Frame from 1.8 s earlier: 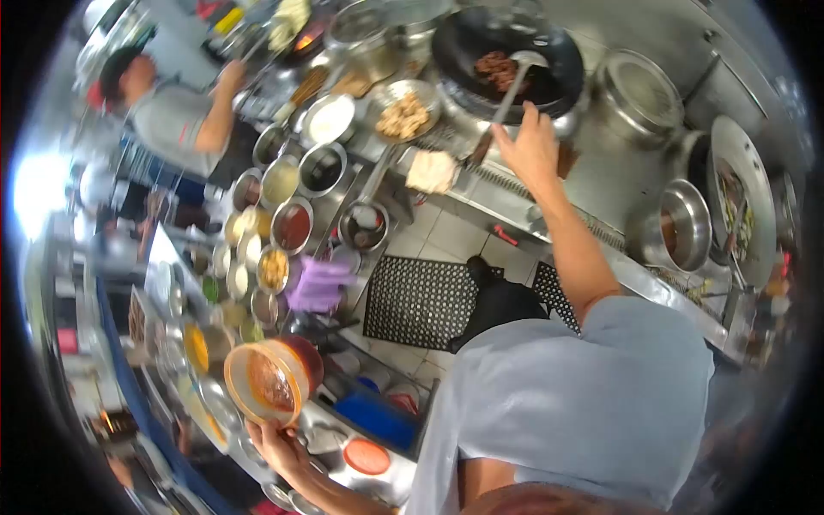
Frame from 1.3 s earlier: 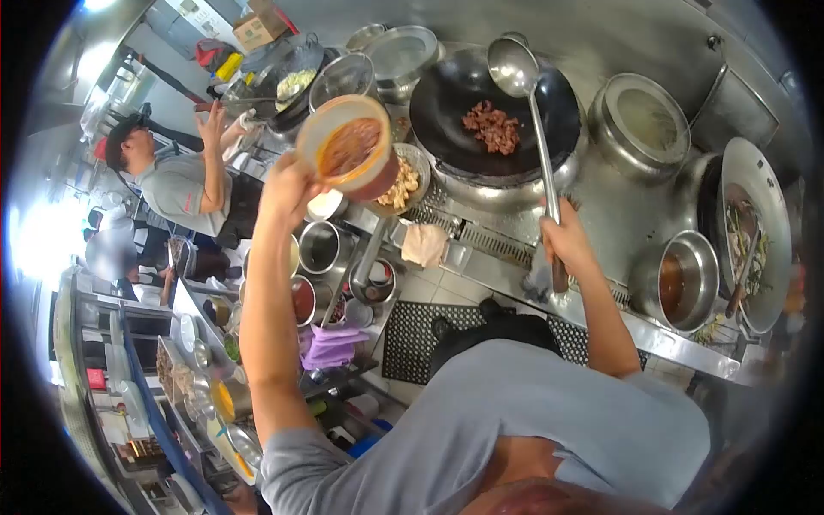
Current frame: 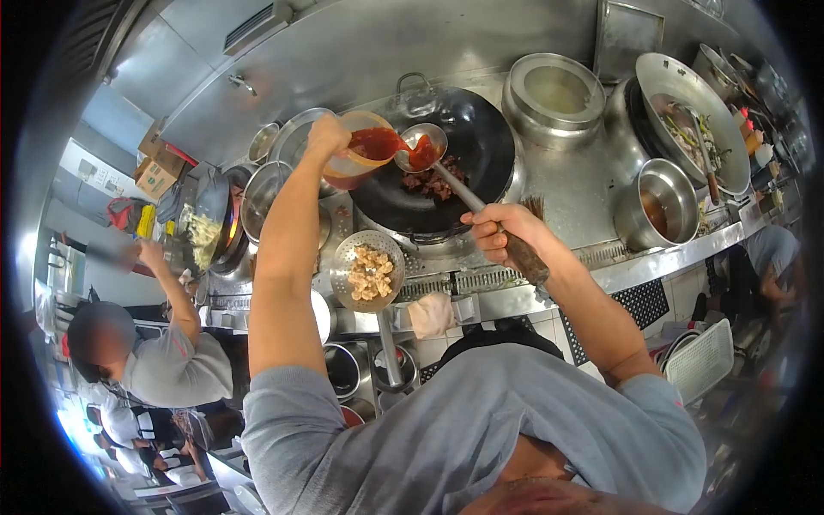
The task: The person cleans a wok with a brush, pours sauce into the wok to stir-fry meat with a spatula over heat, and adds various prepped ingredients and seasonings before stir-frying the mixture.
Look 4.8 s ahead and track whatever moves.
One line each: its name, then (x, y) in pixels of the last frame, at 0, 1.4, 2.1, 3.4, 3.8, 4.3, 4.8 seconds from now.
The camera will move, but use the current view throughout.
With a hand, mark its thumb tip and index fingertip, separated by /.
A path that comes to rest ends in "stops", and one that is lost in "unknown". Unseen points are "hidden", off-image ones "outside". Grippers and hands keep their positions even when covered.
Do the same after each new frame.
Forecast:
translucent plastic tub of red sauce: (359, 149) (316, 305) outside stops
left hand: (341, 139)/(337, 136) (308, 363)/(300, 353) outside outside outside (547, 375)/(546, 375) (577, 162)/(570, 156)
right hand: (477, 219)/(469, 219) (485, 271)/(471, 248) outside outside (487, 462)/(483, 457) (562, 177)/(559, 177) (572, 121)/(574, 122)

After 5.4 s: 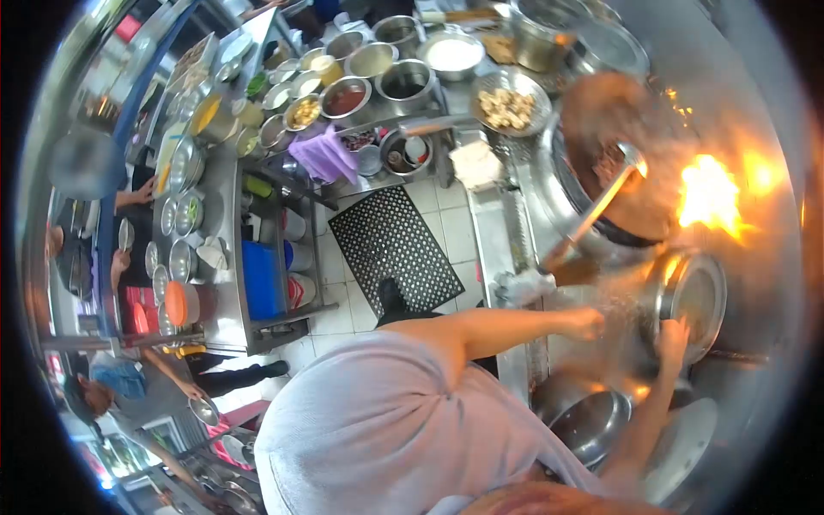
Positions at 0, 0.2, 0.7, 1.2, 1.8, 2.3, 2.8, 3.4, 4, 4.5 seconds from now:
purple cloth: (323, 157) (323, 157) (323, 157) (350, 173) (326, 150) (326, 160) (328, 161) (316, 157) (324, 157) (324, 157)
left hand: (591, 335)/(596, 331) (496, 308)/(508, 300) (324, 266)/(327, 264) (312, 195)/(313, 192) (321, 149)/(324, 163) (320, 156)/(323, 158) (311, 172)/(311, 174) (285, 186)/(274, 168) (211, 256)/(208, 259) (211, 238)/(227, 224)
right hand: (656, 323)/(657, 323) (624, 308)/(624, 298) (369, 194)/(369, 193) (360, 170)/(364, 166) (326, 166)/(330, 169) (329, 163)/(330, 167) (329, 164)/(328, 170) (325, 151)/(324, 157) (369, 208)/(374, 216) (378, 253)/(393, 244)

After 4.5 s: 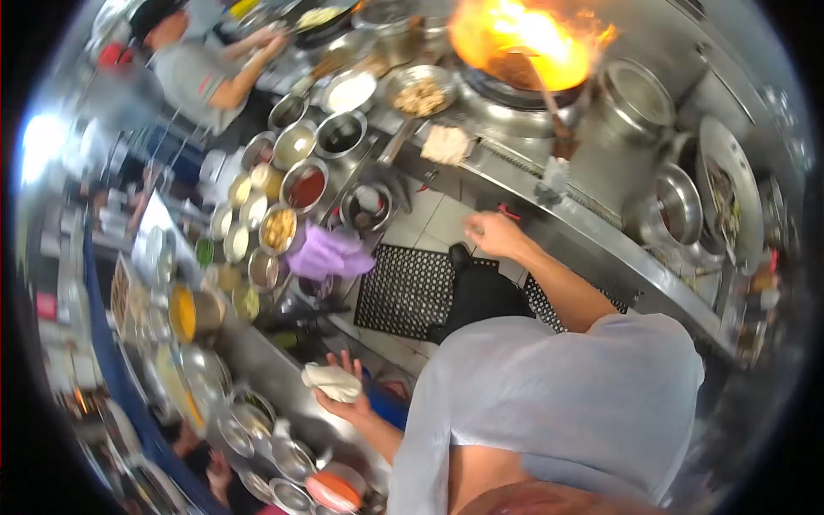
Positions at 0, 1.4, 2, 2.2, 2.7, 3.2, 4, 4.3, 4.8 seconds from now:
long steel ladle with wooden handle: (550, 103) (516, 46) (528, 58) (537, 49) (536, 53) (536, 49) (547, 45) (527, 49) (532, 53)
large black wok: (521, 54) (512, 54) (514, 47) (511, 58) (516, 49) (515, 52) (514, 39) stops
folded white cloth: (332, 381) (486, 77) (484, 77) (481, 99) (485, 81) (481, 106) (484, 78) (472, 86) (440, 108)
left hand: (315, 387)/(314, 364) (475, 59)/(490, 70) (490, 73)/(492, 73) (487, 83)/(489, 82) (489, 78)/(492, 78) (485, 99)/(487, 98) (486, 71)/(488, 72) (474, 72)/(481, 82) (436, 94)/(450, 102)
right hand: (470, 232)/(469, 220) (518, 93)/(521, 94) (546, 104)/(547, 109) (545, 92)/(548, 95) (558, 99)/(559, 88) (548, 96)/(557, 83) (551, 95)/(560, 87) (529, 93)/(538, 85) (534, 101)/(542, 90)

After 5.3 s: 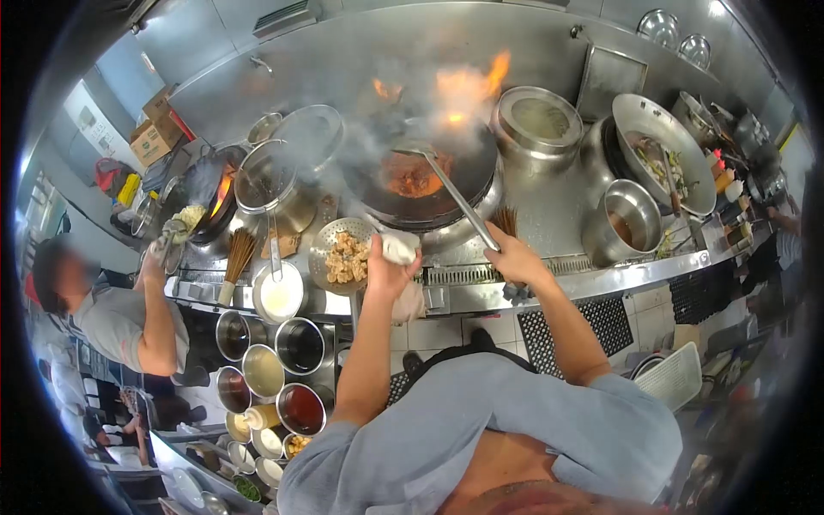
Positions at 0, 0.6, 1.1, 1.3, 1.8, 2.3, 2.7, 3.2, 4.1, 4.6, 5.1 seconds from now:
long steel ladle with wooden handle: (460, 200) (471, 201) (478, 207) (466, 199) (465, 198) (485, 204) (448, 186) (445, 189) (474, 188) hidden hidden
large black wok: (420, 169) (425, 168) (423, 174) (424, 183) (422, 193) (417, 177) (418, 164) (418, 164) (418, 164) (418, 164) hidden
folded white cloth: (398, 247) (418, 239) (422, 237) (425, 258) (423, 261) (411, 239) (405, 243) (373, 341) (444, 410) (463, 513) outside
left hand: (379, 232)/(403, 232) (420, 231)/(424, 229) (418, 223)/(425, 222) (425, 243)/(429, 240) (422, 244)/(426, 243) (412, 229)/(415, 226) (399, 226)/(413, 233) (360, 336)/(374, 326) (435, 408)/(434, 396) (455, 514)/(443, 503) outside
right hand: (488, 254)/(483, 228) (499, 246)/(497, 226) (513, 240)/(499, 218) (499, 240)/(488, 212) (501, 240)/(490, 207) (499, 246)/(498, 221) (457, 223)/(454, 209) (473, 222)/(461, 195) (504, 215)/(491, 195) (379, 346)/(380, 371) outside

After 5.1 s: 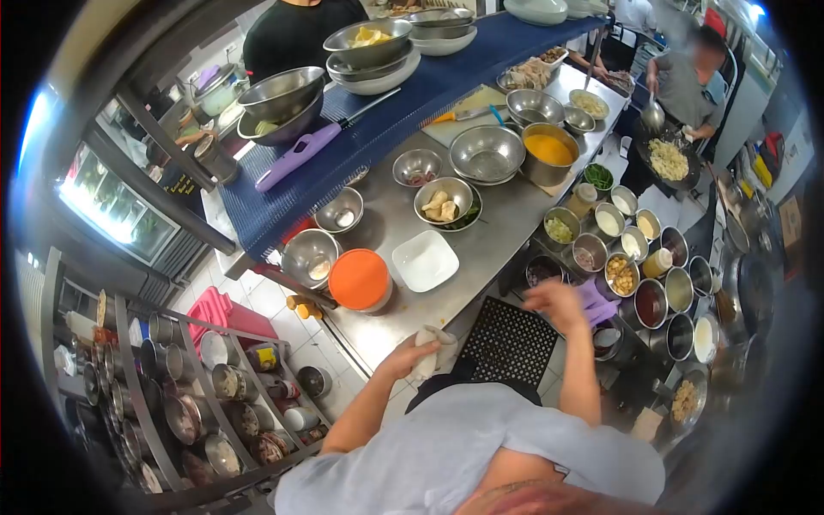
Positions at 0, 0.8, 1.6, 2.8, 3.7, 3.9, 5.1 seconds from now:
folded white cloth: (431, 349) (519, 310) hidden (409, 358) (421, 362) (442, 376) (450, 355)
left hand: (440, 347)/(443, 339) (493, 307)/(515, 292) (534, 381)/(525, 374) (414, 355)/(410, 352) (429, 352)/(428, 351) (447, 362)/(444, 361) (453, 344)/(450, 348)
right hand: (559, 299)/(550, 310) (570, 323)/(562, 318) (593, 267)/(589, 281) (439, 364)/(442, 367) (470, 341)/(485, 348) (478, 309)/(493, 324) (589, 371)/(588, 372)

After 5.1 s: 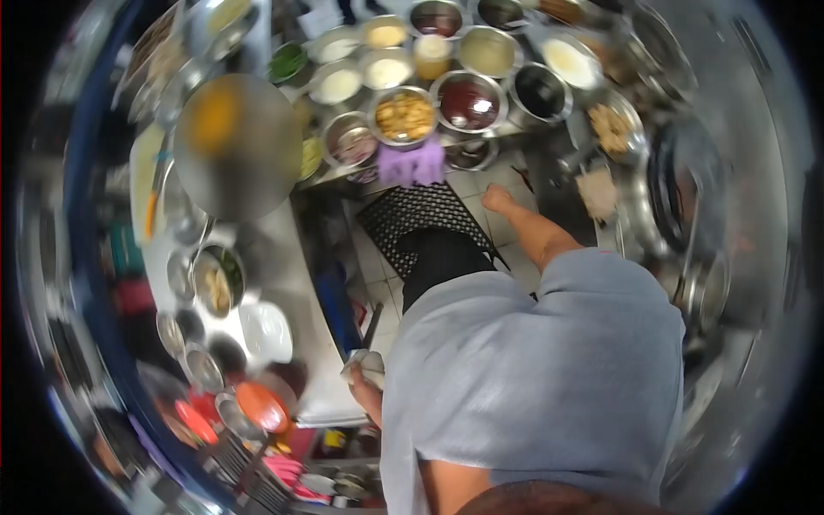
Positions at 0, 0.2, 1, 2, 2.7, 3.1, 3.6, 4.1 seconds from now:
translucent plastic tub of red sauce: (273, 395) (273, 395) (273, 395) (273, 395) (255, 387) (240, 375) stops
round orange lid: (261, 407) (261, 407) (261, 407) (261, 407) (246, 396) (230, 382) stops
folded white cloth: (364, 368) (352, 338) (379, 363) (453, 411) (290, 416) (301, 437) (455, 422) (422, 406)
beige rag: (597, 193) (597, 193) (407, 252) (296, 357) (305, 354) (286, 380) (301, 337) (304, 353)
left hand: (353, 365)/(359, 359) (341, 326)/(344, 322) (371, 353)/(367, 349) (437, 414)/(438, 408) (272, 422)/(266, 415) (290, 443)/(286, 435) (438, 431)/(440, 420) (408, 410)/(407, 403)
right hand: (486, 202)/(488, 200) (526, 199)/(529, 196) (417, 247)/(408, 235) (312, 369)/(289, 359) (328, 362)/(304, 364) (310, 387)/(290, 387) (320, 338)/(304, 344) (326, 362)/(305, 361)

